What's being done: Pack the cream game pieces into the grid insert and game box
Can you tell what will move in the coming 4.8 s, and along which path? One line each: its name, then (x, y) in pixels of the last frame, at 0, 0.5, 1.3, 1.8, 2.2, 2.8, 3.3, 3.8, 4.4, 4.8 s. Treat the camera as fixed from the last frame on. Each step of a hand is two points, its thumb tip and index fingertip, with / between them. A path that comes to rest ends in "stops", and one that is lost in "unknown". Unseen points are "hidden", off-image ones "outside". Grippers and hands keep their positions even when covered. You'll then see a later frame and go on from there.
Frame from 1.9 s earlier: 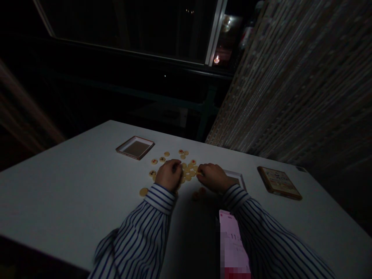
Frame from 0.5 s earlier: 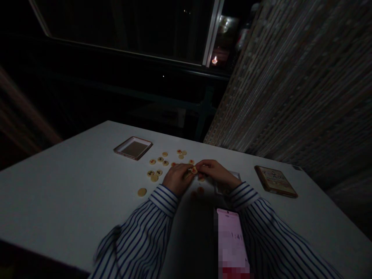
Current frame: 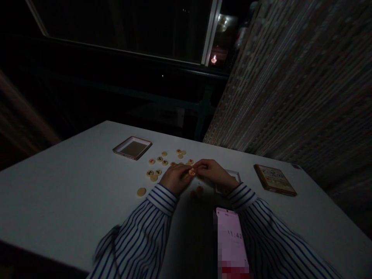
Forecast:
cream game piece with red character: (192, 172) (186, 183) stops
left hand: (192, 174)/(193, 168) (173, 160)/(173, 157) (172, 162)/(173, 160) (174, 163)/(175, 160) (175, 163)/(176, 161) (175, 163)/(176, 161) (183, 169)/(185, 162) (186, 170)/(188, 162) (188, 170)/(188, 163) (183, 166)/(183, 162)
right hand: (195, 172)/(193, 170) (191, 181)/(185, 180) (188, 183)/(189, 182) (189, 176)/(188, 179) (189, 178)/(187, 178) (188, 176)/(185, 175) (189, 168)/(187, 166) (189, 165)/(188, 165) (190, 166)/(188, 165) (195, 169)/(188, 167)

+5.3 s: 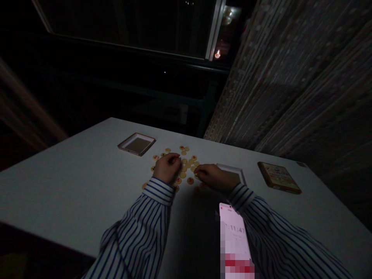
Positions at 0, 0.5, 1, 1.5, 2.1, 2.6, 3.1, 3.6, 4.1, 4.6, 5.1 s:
left hand: (180, 159)/(180, 157) (180, 160)/(180, 158) (181, 161)/(181, 160) (182, 163)/(182, 161) (182, 165)/(184, 162) (182, 164)/(184, 163) (182, 165)/(184, 163) (183, 165)/(186, 163) (186, 166)/(188, 163) (191, 167)/(191, 160) (192, 167)/(192, 161)
right hand: (198, 173)/(194, 175) (197, 174)/(197, 175) (197, 174)/(198, 176) (199, 170)/(199, 172) (210, 153)/(207, 152) (196, 168)/(197, 168) (192, 170)/(193, 168) (195, 166)/(195, 163) (194, 162)/(192, 163) stops

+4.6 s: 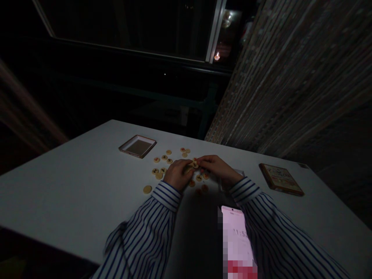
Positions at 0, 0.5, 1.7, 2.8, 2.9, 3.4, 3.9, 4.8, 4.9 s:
cream game piece with black character: (195, 164) (194, 166) (199, 169) (208, 170) (210, 171) (220, 162) (227, 164) (230, 165) (231, 165)
left hand: (193, 169)/(193, 162) (195, 169)/(194, 163) (200, 173)/(199, 165) (214, 175)/(209, 166) (216, 174)/(211, 165) (227, 164)/(223, 158) (230, 164)/(229, 160) (231, 163)/(231, 164) (231, 163)/(230, 164)
right hand: (197, 163)/(193, 165) (196, 164)/(194, 167) (213, 169)/(209, 169) (229, 170)/(221, 167) (230, 170)/(222, 166) (235, 168)/(227, 164) (241, 164)/(232, 161) (233, 169)/(229, 164) (232, 169)/(228, 164)

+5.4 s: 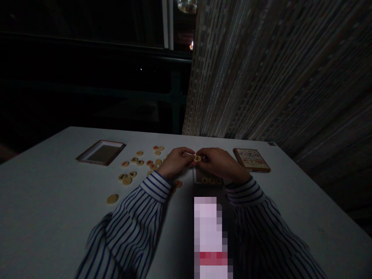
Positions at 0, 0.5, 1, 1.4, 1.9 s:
cream game piece with black character: (198, 158) (199, 164) (200, 171) (200, 174) (199, 175)
left hand: (196, 157)/(196, 154) (192, 160)/(193, 155) (189, 162)/(192, 157) stops
right hand: (197, 163)/(197, 157) (200, 166)/(200, 164) (203, 172)/(203, 171) (201, 176)/(203, 176) (198, 178)/(203, 178)

